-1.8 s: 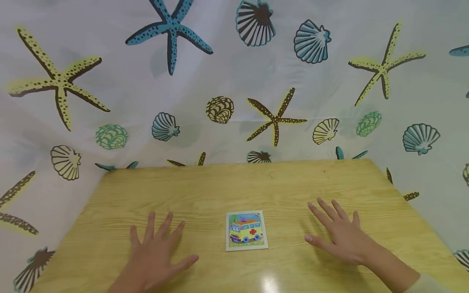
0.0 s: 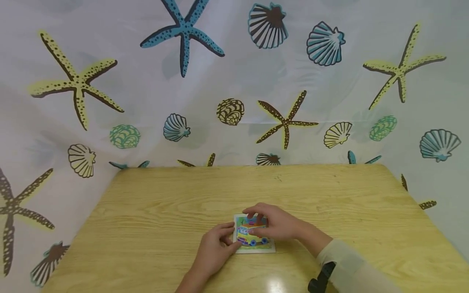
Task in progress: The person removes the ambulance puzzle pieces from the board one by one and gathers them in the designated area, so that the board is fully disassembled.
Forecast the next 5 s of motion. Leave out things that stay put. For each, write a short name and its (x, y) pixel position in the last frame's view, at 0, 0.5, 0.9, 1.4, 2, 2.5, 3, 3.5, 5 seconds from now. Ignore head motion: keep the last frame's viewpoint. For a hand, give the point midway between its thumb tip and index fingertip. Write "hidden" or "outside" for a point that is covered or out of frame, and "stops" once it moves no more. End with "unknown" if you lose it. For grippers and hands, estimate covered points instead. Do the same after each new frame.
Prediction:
green corner puzzle piece: (243, 221) (243, 221) (242, 222) (242, 223) (242, 220) (244, 219) (253, 217) (273, 217) hidden
right hand: (233, 213) (227, 213) (225, 216) (226, 217) (225, 215) (230, 208) (240, 205) (259, 206) (233, 211)

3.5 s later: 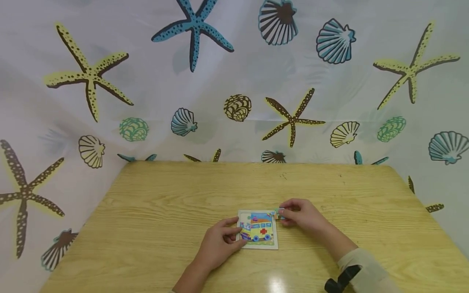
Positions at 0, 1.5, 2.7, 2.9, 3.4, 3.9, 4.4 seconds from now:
left hand: (231, 226) (231, 226) (231, 226) (232, 226) (232, 227) (238, 225) (241, 221)
right hand: (263, 203) (237, 207) (240, 207) stops

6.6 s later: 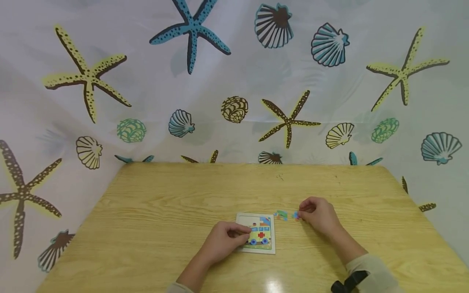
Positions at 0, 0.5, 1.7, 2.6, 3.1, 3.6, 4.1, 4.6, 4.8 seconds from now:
blue sky corner puzzle piece: (265, 221) (265, 221) (266, 218) (283, 214) (294, 209) (309, 208) (320, 212) stops
right hand: (281, 205) (267, 200) (245, 213) (262, 207) (273, 202) (287, 199) (297, 201) (292, 200) (283, 199)

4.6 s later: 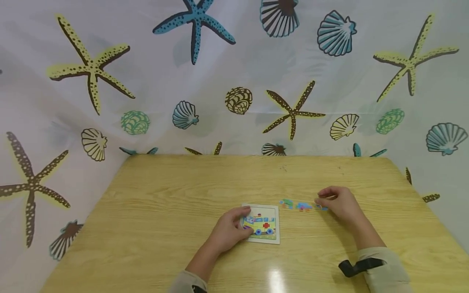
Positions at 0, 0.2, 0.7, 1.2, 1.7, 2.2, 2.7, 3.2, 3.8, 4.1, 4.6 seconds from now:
ambulance windshield puzzle piece: (250, 221) (250, 221) (250, 221) (250, 221) (250, 221) (249, 219) (249, 218) (256, 216) (279, 217) (286, 217) (285, 218)
right hand: (296, 192) (286, 191) (263, 196) (246, 200) (238, 207) (237, 206) (238, 207) (245, 204) (264, 204) (269, 204) (269, 207)

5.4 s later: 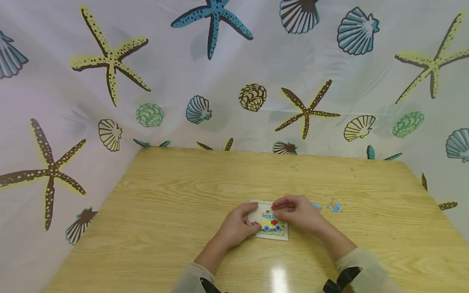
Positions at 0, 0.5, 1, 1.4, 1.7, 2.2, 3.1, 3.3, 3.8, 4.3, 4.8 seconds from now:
yellow ambulance body puzzle piece: (268, 220) (268, 220) (268, 218) (271, 219) (275, 219) (288, 218) (309, 217) (312, 219) stops
right hand: (257, 203) (252, 205) (253, 203) (258, 204) (264, 202) (275, 204) (294, 205) (296, 206) (298, 208) (285, 202) (266, 205)

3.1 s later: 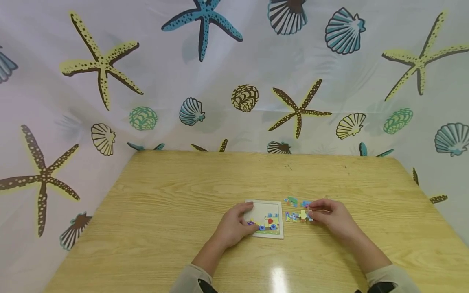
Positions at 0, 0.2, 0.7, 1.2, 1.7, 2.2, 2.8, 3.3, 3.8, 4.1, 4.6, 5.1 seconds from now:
red cross puzzle piece: (273, 219) (273, 219) (273, 219) (273, 219) (273, 219) (273, 219) (272, 218) (276, 217) (293, 217) (307, 216) (322, 217) (328, 217)
right hand: (289, 203) (291, 204) (293, 206) (280, 200) (262, 204) (258, 208) (258, 205) (263, 203) (279, 203) (291, 202) (305, 202) (309, 205)

